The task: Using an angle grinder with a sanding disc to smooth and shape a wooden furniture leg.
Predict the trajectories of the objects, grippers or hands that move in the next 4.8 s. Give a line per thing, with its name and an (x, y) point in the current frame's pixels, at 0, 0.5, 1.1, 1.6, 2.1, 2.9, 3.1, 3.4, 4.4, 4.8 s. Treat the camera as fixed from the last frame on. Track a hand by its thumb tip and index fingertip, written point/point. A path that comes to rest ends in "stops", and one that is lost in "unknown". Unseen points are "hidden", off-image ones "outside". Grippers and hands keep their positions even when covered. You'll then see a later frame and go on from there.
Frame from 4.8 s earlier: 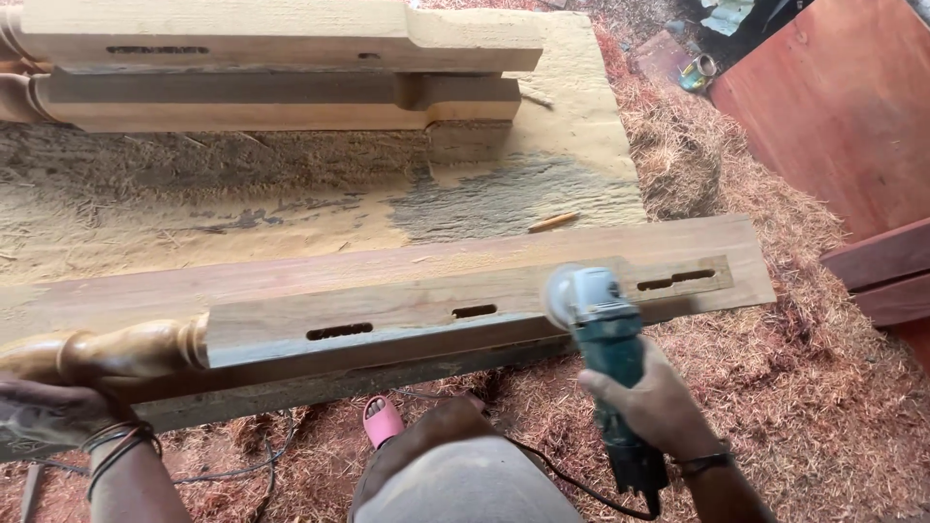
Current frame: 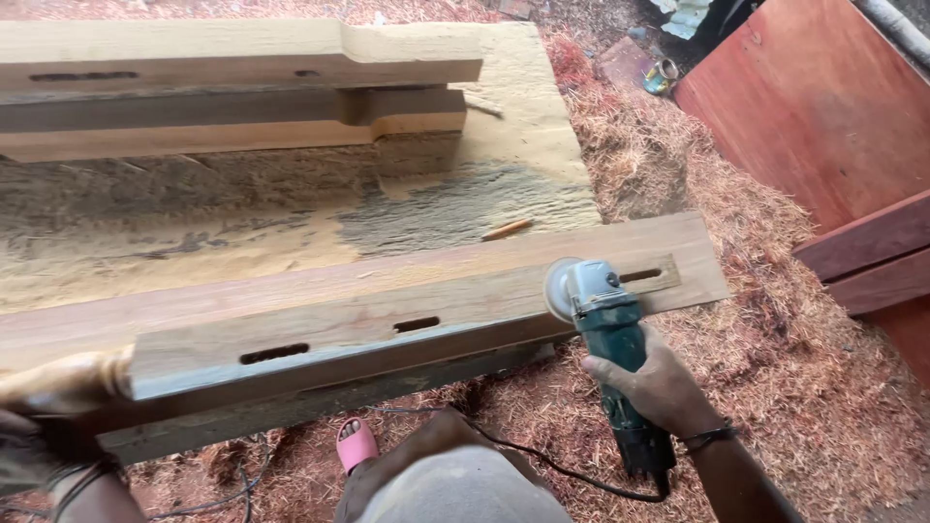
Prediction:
teal angle grinder with sanding disc: (615, 353) (398, 399) (454, 407) (552, 390) (320, 425) (434, 418) (322, 426) (218, 437) (454, 390) (552, 366)
left hand: (3, 406)/outside (3, 408)/outside outside (5, 411)/outside (13, 412)/outside (10, 410)/outside (14, 408)/outside (11, 410)/outside (33, 407)/outside (110, 378)/(7, 394)
right hand: (589, 362)/(608, 337) (364, 435)/(409, 370) (416, 432)/(460, 384) (520, 399)/(544, 373) (277, 461)/(337, 392) (400, 431)/(433, 406) (277, 450)/(333, 402) (162, 484)/(247, 396) (411, 412)/(457, 364) (521, 389)/(549, 344)

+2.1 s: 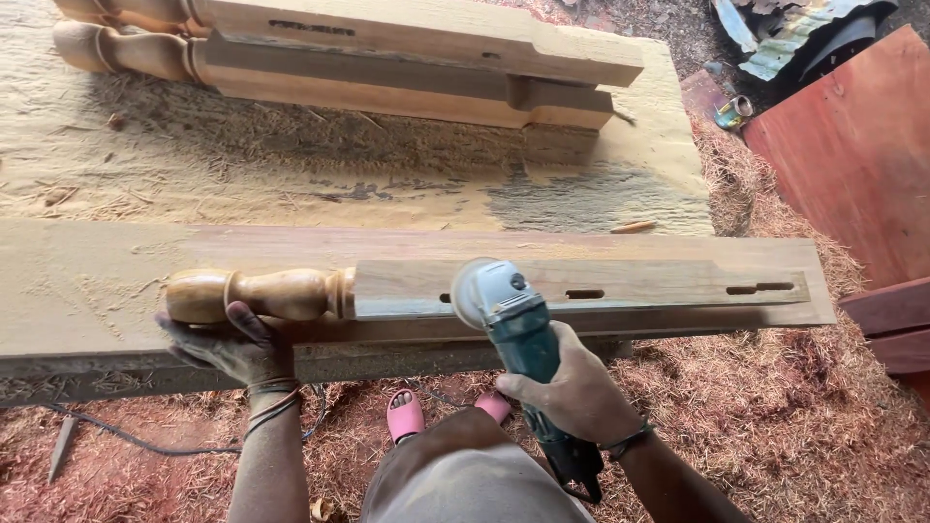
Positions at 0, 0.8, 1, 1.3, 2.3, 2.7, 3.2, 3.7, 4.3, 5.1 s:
teal angle grinder with sanding disc: (529, 359) (615, 373) (526, 361) (451, 352) (640, 351) (716, 347) (786, 350) (833, 353) (843, 342) (723, 313)
left hand: (234, 303)/(154, 315) (236, 301)/(157, 310) (238, 299)/(161, 309) (238, 301)/(160, 310) (250, 303)/(163, 324) (335, 287)/(246, 284) (383, 296)/(292, 296) (354, 298)/(282, 304) (366, 295)/(290, 299) (390, 284)/(318, 279)
right hand: (501, 382)/(533, 335) (588, 379)/(604, 365) (495, 373)/(524, 344) (416, 381)/(461, 324) (611, 361)/(629, 331) (695, 361)/(704, 329) (765, 357)/(761, 336) (815, 360)/(805, 343) (823, 342)/(822, 331) (712, 330)/(710, 302)

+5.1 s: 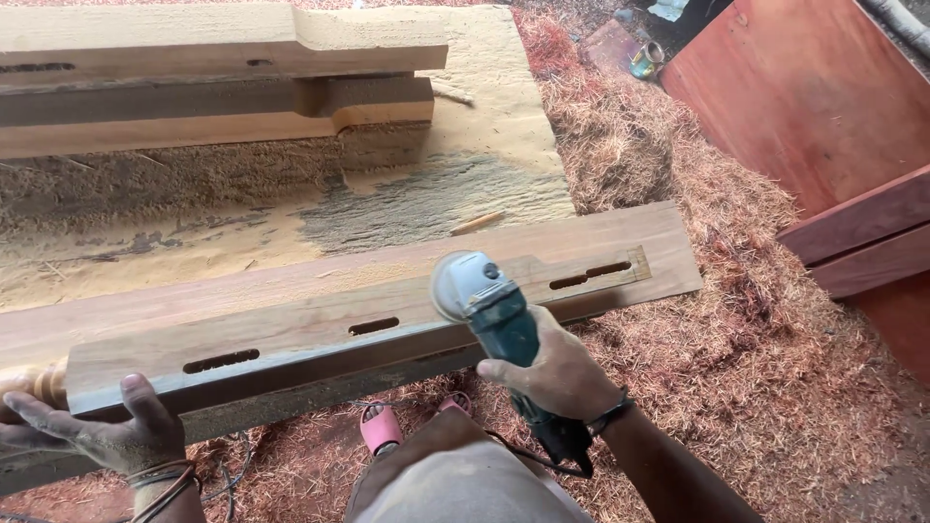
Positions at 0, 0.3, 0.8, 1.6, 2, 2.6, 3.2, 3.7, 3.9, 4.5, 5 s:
teal angle grinder with sanding disc: (510, 343) (554, 345) (630, 337) (525, 352) (430, 365) (553, 352) (563, 355) (449, 370) (495, 365) (633, 341) (664, 311)
left hand: (134, 378)/(12, 401) (137, 378)/(10, 400) (129, 380)/(20, 406) (139, 391)/(29, 401) (139, 391)/(19, 392) (143, 390)/(30, 394) (156, 382)/(30, 390) (145, 386)/(25, 393) (132, 377)/(1, 388) unknown
right hand: (482, 373)/(509, 327) (524, 365)/(547, 328) (601, 343)/(612, 321) (499, 372)/(527, 334) (397, 400)/(436, 339) (524, 363)/(545, 335) (534, 363)/(555, 343) (418, 398)/(454, 340) (465, 390)/(496, 340) (609, 354)/(623, 325) (642, 332)/(644, 304)

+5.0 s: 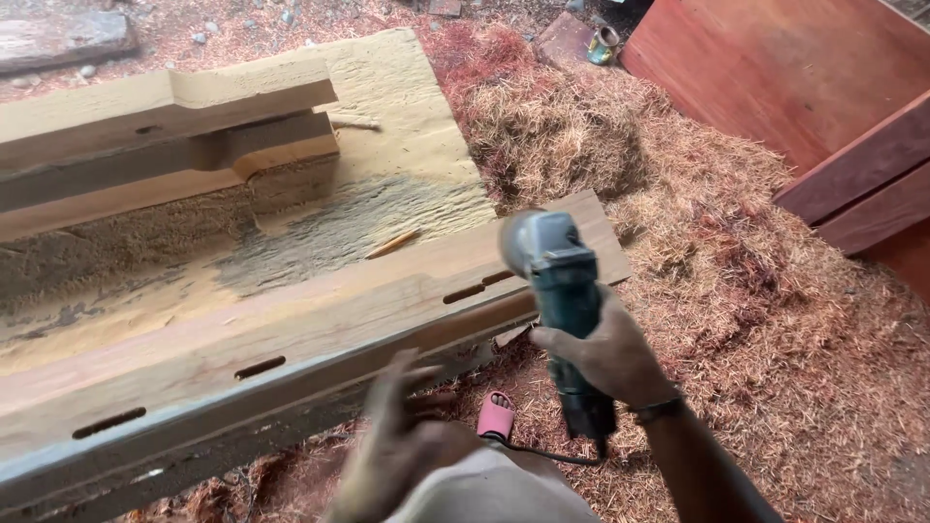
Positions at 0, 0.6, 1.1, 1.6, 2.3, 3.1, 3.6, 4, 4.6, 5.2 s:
teal angle grinder with sanding disc: (568, 309) (515, 331) (543, 326) (535, 329) (538, 330) (528, 333) (526, 329) (533, 325) (528, 327) (544, 333)
left hand: (427, 420)/(400, 354) (550, 406)/(490, 338) (599, 382)/(512, 315) (582, 378)/(502, 330) (577, 378)/(506, 326) (570, 381)/(497, 329) (562, 380)/(492, 329) (571, 373)/(493, 321) (561, 381)/(489, 328) (585, 384)/(505, 329)
right hand: (537, 336)/(556, 303) (519, 382)/(512, 297) (550, 361)/(527, 293) (544, 366)/(528, 295) (542, 365)/(532, 301) (534, 370)/(528, 300) (533, 366)/(523, 298) (534, 359)/(529, 297) (531, 364)/(529, 297) (541, 369)/(536, 309)

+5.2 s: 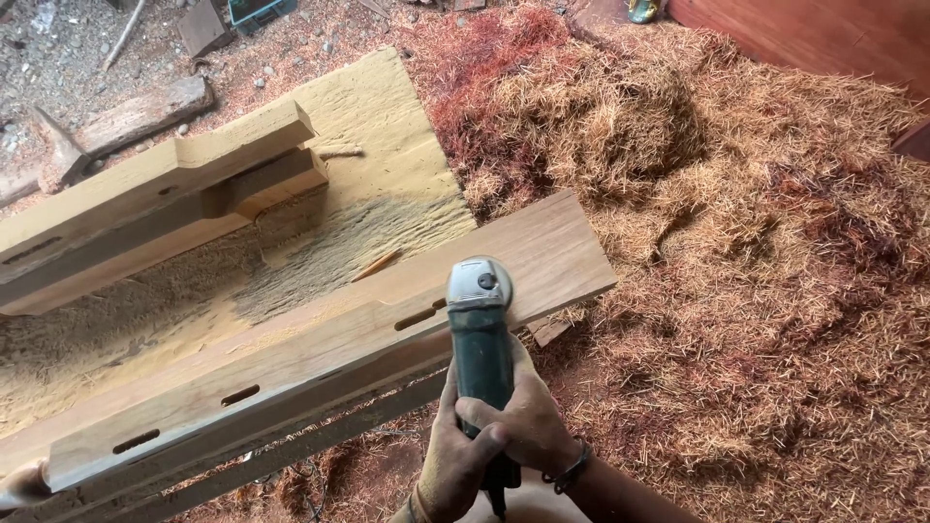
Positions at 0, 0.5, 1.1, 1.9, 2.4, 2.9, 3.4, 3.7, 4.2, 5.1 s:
teal angle grinder with sanding disc: (482, 363) (468, 365) (480, 377) (463, 381) (465, 382) (438, 386) (358, 413) (414, 391) (496, 371) (412, 427)
left hand: (499, 426)/(461, 355) (488, 432)/(457, 360) (494, 450)/(460, 371) (478, 456)/(444, 372) (478, 456)/(448, 375) (444, 464)/(423, 382) (372, 482)/(360, 408) (423, 464)/(405, 381) (502, 451)/(480, 357) (418, 513)/(407, 413)
right hand: (465, 407)/(485, 335) (456, 415)/(477, 334) (463, 430)/(485, 346) (451, 437)/(470, 352) (453, 437)/(476, 351) (423, 440)/(445, 354) (341, 473)/(367, 381) (397, 445)/(420, 358) (476, 417)/(494, 352) (397, 486)/(421, 399)

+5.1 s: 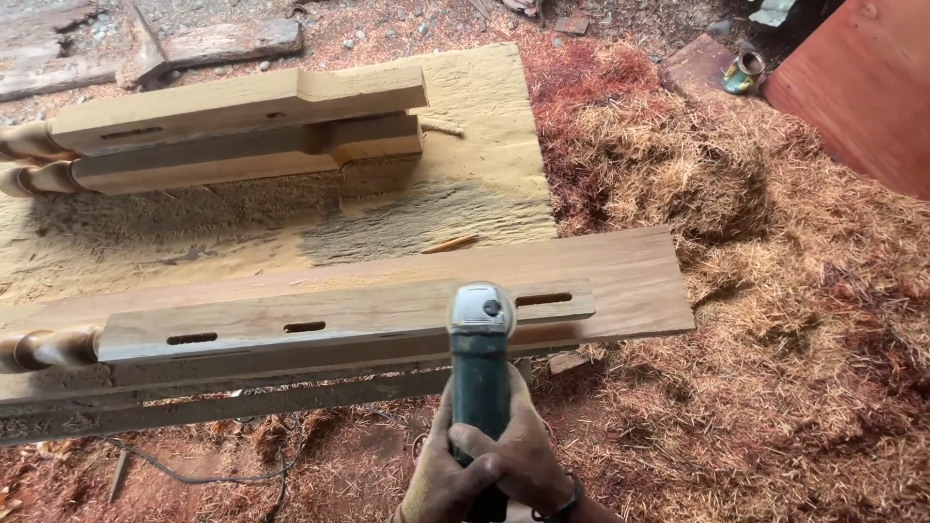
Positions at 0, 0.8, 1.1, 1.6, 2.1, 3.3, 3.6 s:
teal angle grinder with sanding disc: (480, 384) (594, 374) (572, 372) (475, 371) (366, 386) (528, 354) (507, 354)
left hand: (488, 457)/(464, 373) (613, 452)/(564, 354) (596, 448)/(546, 354) (486, 445)/(459, 364) (367, 454)/(361, 378) (535, 425)/(513, 339) (510, 427)/(486, 345)
right hand: (460, 432)/(486, 362) (571, 407)/(587, 357) (552, 405)/(569, 353) (454, 417)/(478, 352) (343, 437)/(379, 358) (503, 394)/(532, 338) (481, 395)/(511, 337)

